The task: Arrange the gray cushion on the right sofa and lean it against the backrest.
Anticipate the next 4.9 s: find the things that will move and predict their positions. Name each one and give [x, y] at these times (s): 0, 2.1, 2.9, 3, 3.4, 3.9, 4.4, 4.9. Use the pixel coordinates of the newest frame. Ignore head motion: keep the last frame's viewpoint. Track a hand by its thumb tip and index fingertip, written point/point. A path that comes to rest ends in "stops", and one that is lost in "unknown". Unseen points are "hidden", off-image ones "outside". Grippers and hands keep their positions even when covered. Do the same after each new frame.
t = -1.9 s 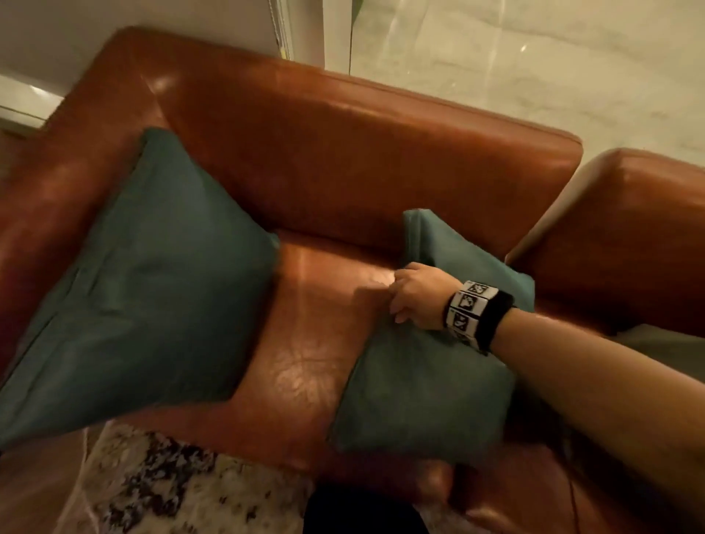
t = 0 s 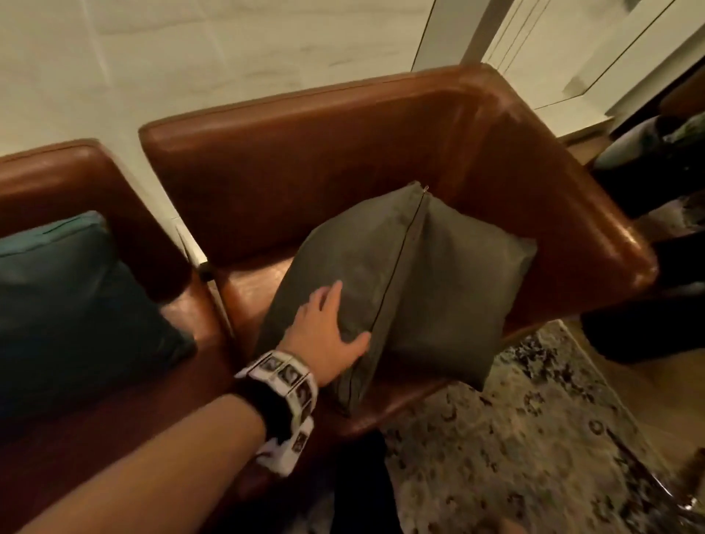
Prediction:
gray zippered cushion: [347, 281] [236, 245] stops
gray zippered cushion: [457, 286] hidden hidden hidden [572, 204] [548, 218] [563, 214] [549, 216]

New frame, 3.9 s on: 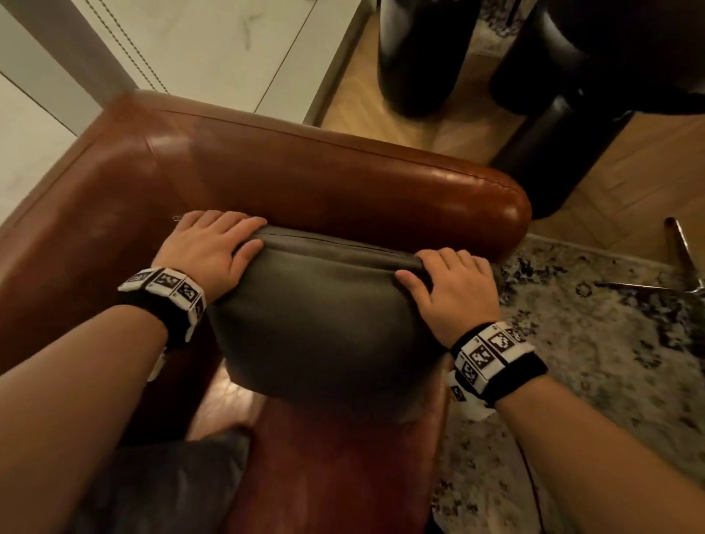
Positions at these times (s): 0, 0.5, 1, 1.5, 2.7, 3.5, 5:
gray zippered cushion: [331, 319] [337, 315] [327, 319] [329, 322] [307, 336] [322, 321] [306, 329]
left hand: [259, 239]/[257, 226] [333, 306]/[343, 266] [324, 292]/[335, 244] [319, 252]/[314, 208] [289, 283]/[270, 233] [282, 255]/[279, 211] [258, 273]/[244, 231]
right hand: [402, 268]/[419, 258] [332, 330]/[343, 280] [355, 298]/[368, 250] [378, 251]/[393, 223] [349, 312]/[340, 273] [406, 281]/[417, 240] [392, 298]/[401, 255]

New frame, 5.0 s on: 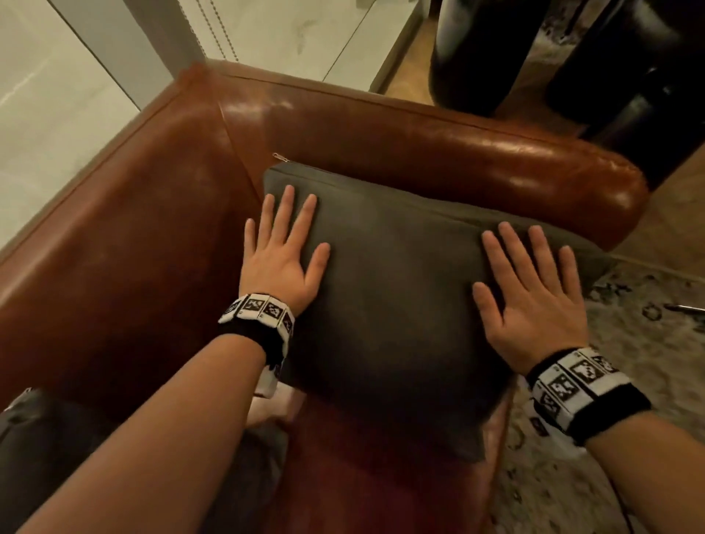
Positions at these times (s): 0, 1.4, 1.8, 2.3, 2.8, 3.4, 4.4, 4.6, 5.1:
left hand: [324, 248]/[313, 202] [296, 173]/[299, 179] [283, 225]/[289, 215] [265, 208]/[271, 214] [245, 202]/[263, 207] [263, 246]/[280, 257] [279, 334]/[280, 315] [272, 328]/[275, 312] [270, 345]/[274, 331]
right hand: [479, 285]/[490, 238] [551, 237]/[546, 236] [577, 291]/[561, 286] [571, 296]/[561, 289] [603, 277]/[586, 273] [566, 327]/[549, 315] [510, 379]/[517, 366] [525, 368]/[523, 362] [503, 392]/[512, 387]

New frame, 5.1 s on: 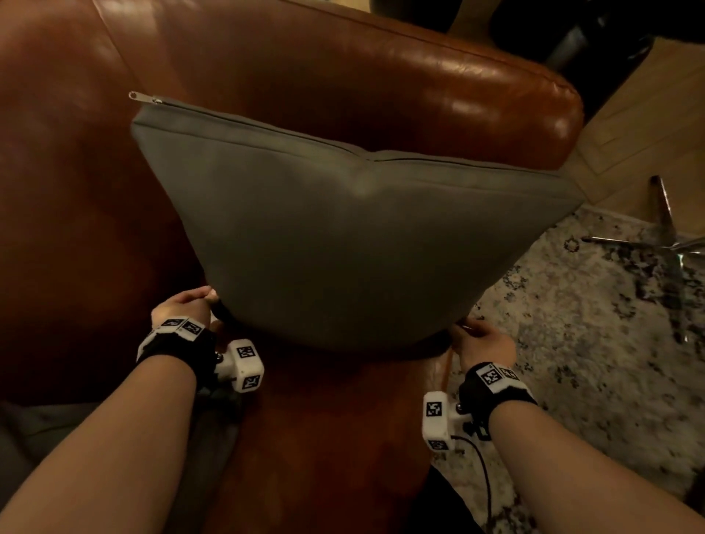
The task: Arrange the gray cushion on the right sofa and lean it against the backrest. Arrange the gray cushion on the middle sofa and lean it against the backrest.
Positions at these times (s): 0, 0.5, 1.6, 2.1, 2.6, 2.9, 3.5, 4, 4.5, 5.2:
gray zippered cushion: [39, 446] [39, 446] [39, 446] [39, 446] [39, 446] [39, 446] [39, 446] [39, 446] [39, 446] outside
gray zippered cushion: [347, 237] [351, 256] [355, 249] [363, 241] [367, 240] [363, 241] [366, 239] [356, 244] hidden hidden
left hand: [210, 304]/[214, 289] [285, 108]/[264, 33] [180, 119]/[188, 108] [156, 133]/[174, 139] [172, 156]/[174, 139] [163, 150]/[161, 145] [141, 134]/[154, 119] [185, 188]/[178, 182] [83, 399]/[84, 338] outside
right hand: [448, 324]/[457, 319] [485, 151]/[497, 117] [495, 182]/[508, 198] [592, 218]/[558, 211] [579, 228]/[569, 217] [556, 233]/[565, 231] [579, 213]/[576, 206] [490, 281]/[489, 279] [312, 387]/[317, 414] outside

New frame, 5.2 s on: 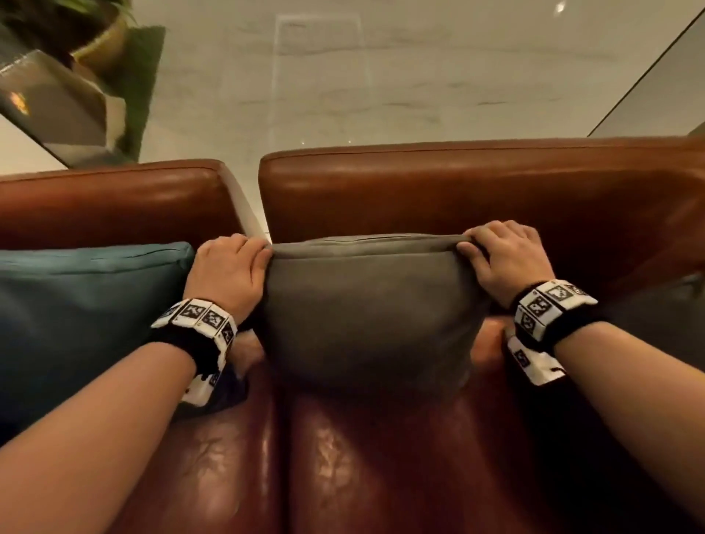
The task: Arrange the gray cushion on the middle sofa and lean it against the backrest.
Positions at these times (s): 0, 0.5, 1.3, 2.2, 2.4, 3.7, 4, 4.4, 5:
gray zippered cushion: [369, 314] [419, 314] [390, 308] [391, 311] [391, 310] [391, 303] [390, 304] [387, 305] [384, 300]
left hand: [268, 250]/[264, 252] [337, 255]/[327, 226] [345, 257]/[329, 217] [295, 221]/[285, 218] [257, 265]/[264, 265] [281, 315]/[280, 320] [290, 333]/[282, 334] [293, 352]/[287, 346] [294, 370]/[289, 372]
right hand: [462, 242]/[465, 240] [467, 242]/[466, 214] [427, 244]/[434, 216] [494, 220]/[499, 212] [522, 260]/[508, 266] [509, 300]/[507, 304] [503, 321]/[505, 326] [492, 344]/[492, 341] [489, 363]/[497, 361]

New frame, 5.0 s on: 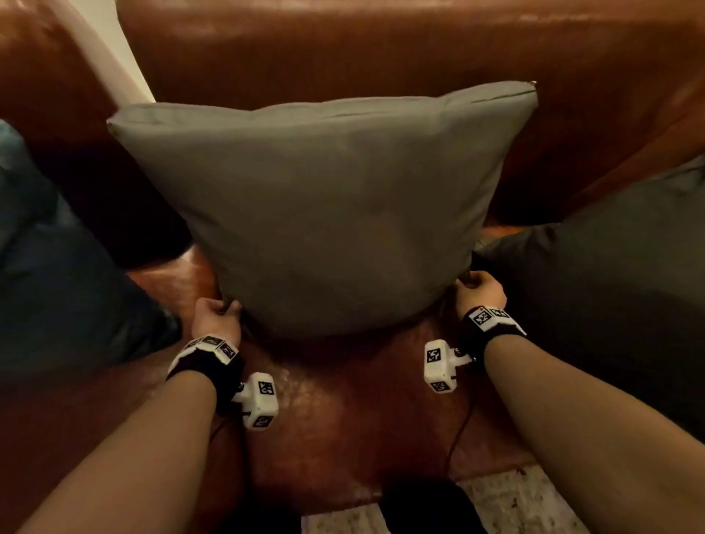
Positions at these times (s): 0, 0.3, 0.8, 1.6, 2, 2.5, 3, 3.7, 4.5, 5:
left hand: [232, 303]/[226, 306] [225, 278]/[195, 252] [304, 168]/[295, 106] [237, 118]/[211, 129] [180, 85]/[156, 78] [277, 168]/[269, 112] [352, 332]/[390, 307] [299, 200]/[284, 130] [228, 148]/[212, 87] [288, 170]/[289, 117]
right hand: [455, 280]/[464, 276] [490, 230]/[508, 204] [406, 128]/[427, 76] [409, 112]/[429, 116] [445, 85]/[462, 78] [438, 152]/[458, 94] [466, 153]/[471, 102] [411, 160]/[439, 100] [427, 140]/[446, 83] [455, 263]/[478, 234]

